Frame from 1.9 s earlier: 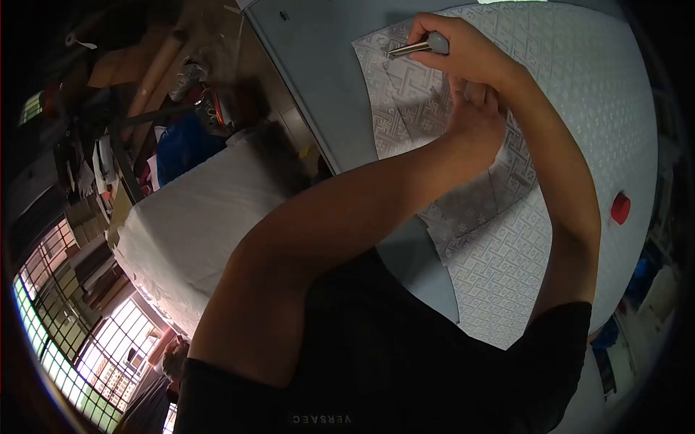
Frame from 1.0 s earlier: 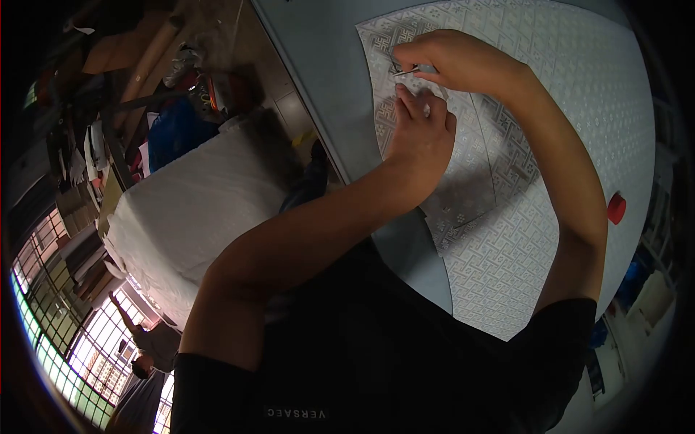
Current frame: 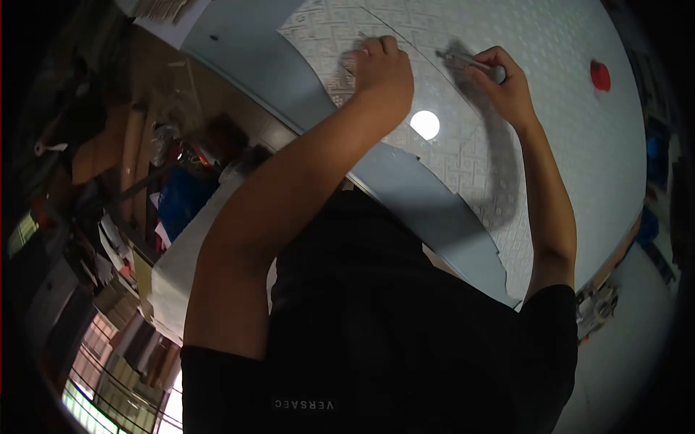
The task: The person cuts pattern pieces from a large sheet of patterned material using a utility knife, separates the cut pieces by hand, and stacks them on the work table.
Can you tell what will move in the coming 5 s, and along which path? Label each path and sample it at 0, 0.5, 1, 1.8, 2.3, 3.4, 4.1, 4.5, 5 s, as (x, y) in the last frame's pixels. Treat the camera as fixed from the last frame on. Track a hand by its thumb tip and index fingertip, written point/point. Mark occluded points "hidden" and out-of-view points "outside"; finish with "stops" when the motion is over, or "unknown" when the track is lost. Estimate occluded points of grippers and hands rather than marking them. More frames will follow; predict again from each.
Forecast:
grey utility knife: (476, 65) (466, 173) (465, 173) (454, 162) (452, 160) (427, 142) (377, 93) (343, 67) (334, 56)
left hand: (402, 100)/(388, 54) (412, 115)/(408, 41) (413, 116)/(412, 40) (413, 117)/(409, 42) (414, 117)/(408, 43) (413, 115)/(415, 40) (368, 64)/(387, 23) (346, 49)/(368, 4) (337, 37)/(380, 6)
right hand: (473, 66)/(478, 58) (464, 180)/(467, 171) (466, 180)/(470, 172) (449, 168)/(456, 165) (447, 167)/(454, 158) (425, 145)/(429, 137) (381, 103)/(384, 90) (342, 72)/(346, 60) (336, 61)/(337, 48)

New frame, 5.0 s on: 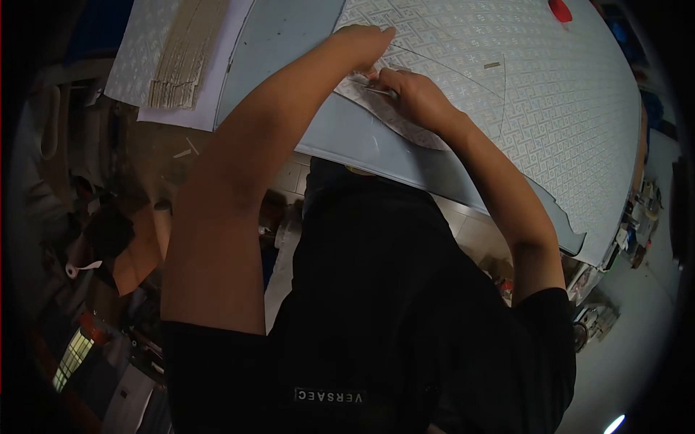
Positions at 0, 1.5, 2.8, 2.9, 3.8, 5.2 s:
grey utility knife: (381, 90) (357, 79) (551, 174) (552, 174) (552, 175) (577, 174)
clear plastic cutting template: (434, 63) (434, 63) (541, 138) (543, 138) (543, 141) (524, 119)
cut piece of white patterned material: hidden hidden (450, 84) (452, 83) (449, 50) outside
left hand: (366, 73)/(388, 33) (390, 52)/(381, 31) (404, 55)/(373, 29) (405, 53)/(376, 30) (341, 24)/(332, 22) (518, 143)/(524, 128)
right hand: (384, 95)/(381, 83) (358, 86)/(357, 72) (547, 170)/(556, 165) (547, 170)/(557, 166) (546, 171)/(557, 166) (567, 175)/(573, 168)

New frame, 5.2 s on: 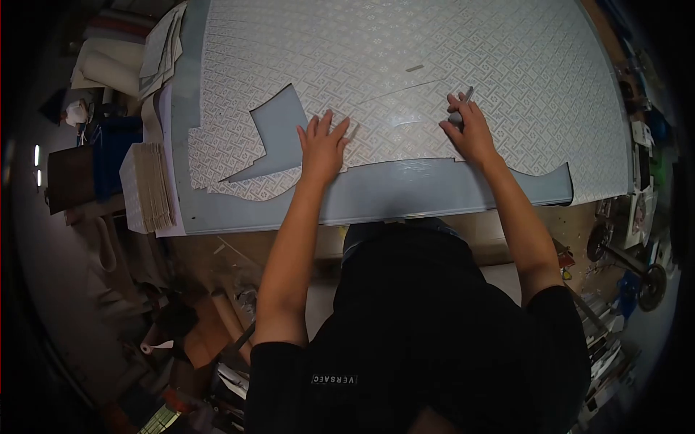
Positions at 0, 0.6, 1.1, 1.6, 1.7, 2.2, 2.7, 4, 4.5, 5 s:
grey utility knife: (462, 107) (465, 127) (464, 126) (465, 127) (464, 127) (464, 125) (464, 125) (465, 125) (464, 125) (470, 128)
right hand: (447, 120)/(451, 104) (447, 141)/(456, 134) (446, 141)/(454, 133) (445, 141)/(454, 133) (445, 141)/(454, 133) (445, 141)/(452, 132) (444, 142)/(453, 133) (445, 140)/(455, 133) (445, 140)/(454, 133) (449, 137)/(457, 120)

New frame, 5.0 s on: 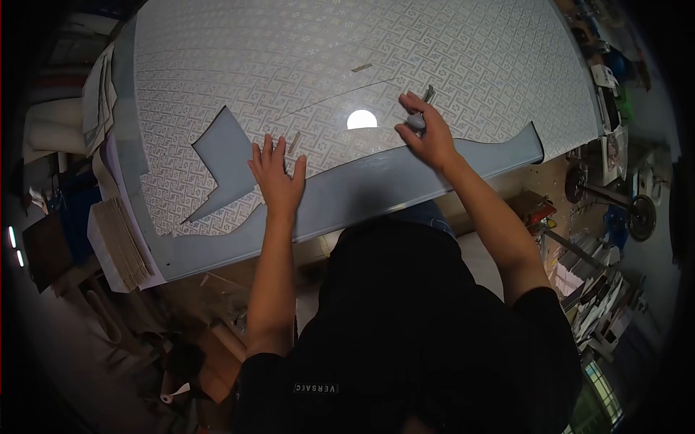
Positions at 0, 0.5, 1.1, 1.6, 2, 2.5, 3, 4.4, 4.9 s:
grey utility knife: (421, 110) (445, 133) (424, 137) (420, 136) (418, 119) (400, 40) (408, 36) (381, 34) (377, 37)
left hand: (303, 159)/(283, 138) (358, 103)/(350, 87) (391, 108)/(386, 60) (395, 108)/(384, 56) (394, 106)/(383, 55) (389, 108)/(382, 55) (388, 111)/(383, 57) (388, 110)/(385, 61) (388, 110)/(375, 71)
right hand: (401, 124)/(406, 104) (435, 131)/(442, 120) (417, 140)/(427, 135) (414, 138)/(425, 133) (412, 119)/(422, 114) (395, 41)/(403, 35) (405, 43)/(408, 34) (375, 40)/(381, 31) (372, 40)/(380, 33)

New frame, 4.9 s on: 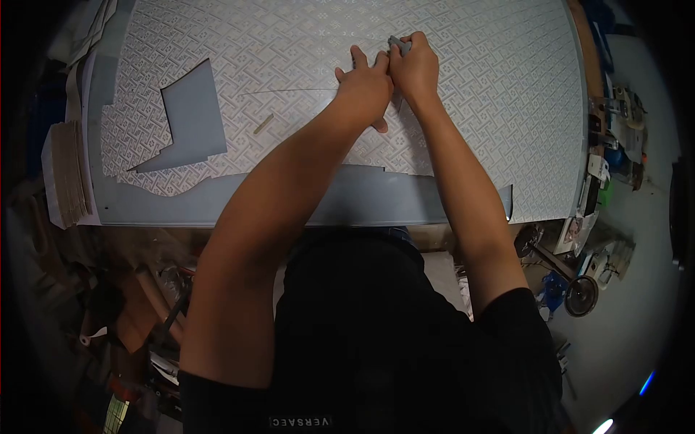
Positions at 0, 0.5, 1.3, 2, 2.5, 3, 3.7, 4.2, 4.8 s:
grey utility knife: (400, 44) (373, 35) (331, 24) (267, 28) hidden hidden (401, 123) (398, 155) (397, 156)
left hand: (375, 124)/(380, 78) (372, 124)/(379, 60) (324, 90)/(277, 54) (326, 87)/(273, 53) (326, 87)/(273, 53) (327, 88)/(270, 52) (344, 105)/(317, 77) (357, 124)/(317, 70) (356, 120)/(314, 61)

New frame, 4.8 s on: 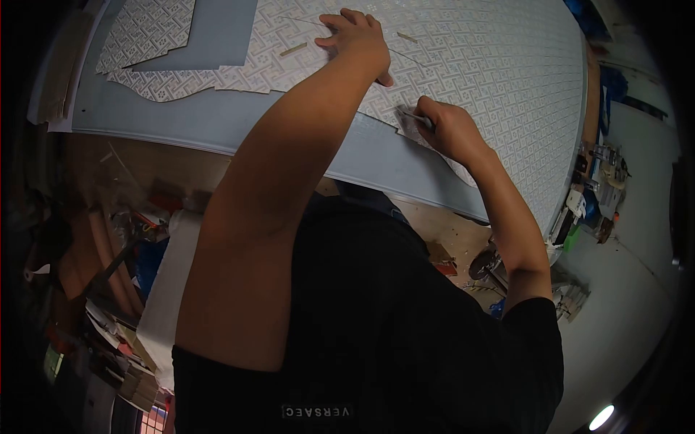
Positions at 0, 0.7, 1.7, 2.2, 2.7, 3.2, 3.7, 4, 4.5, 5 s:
grey utility knife: (418, 118) (407, 113) (372, 85) (372, 84) (338, 66) (296, 64) (285, 67) (288, 77) (288, 84) (274, 84)
left hand: (383, 78)/(364, 13) (385, 81)/(366, 15) (356, 64)/(354, 22) (336, 55)/(342, 13) (318, 54)/(327, 14) (294, 42)/(332, 15) (299, 33)/(331, 13) (296, 47)/(331, 12) (296, 51)/(328, 15) (298, 54)/(333, 19)
right hand: (419, 125)/(424, 116) (407, 119)/(411, 112) (369, 85)/(370, 78) (371, 87)/(374, 80) (341, 65)/(339, 62) (302, 68)/(296, 61) (279, 74)/(283, 68) (285, 77)/(286, 72) (283, 87)/(288, 74) (269, 88)/(279, 78)

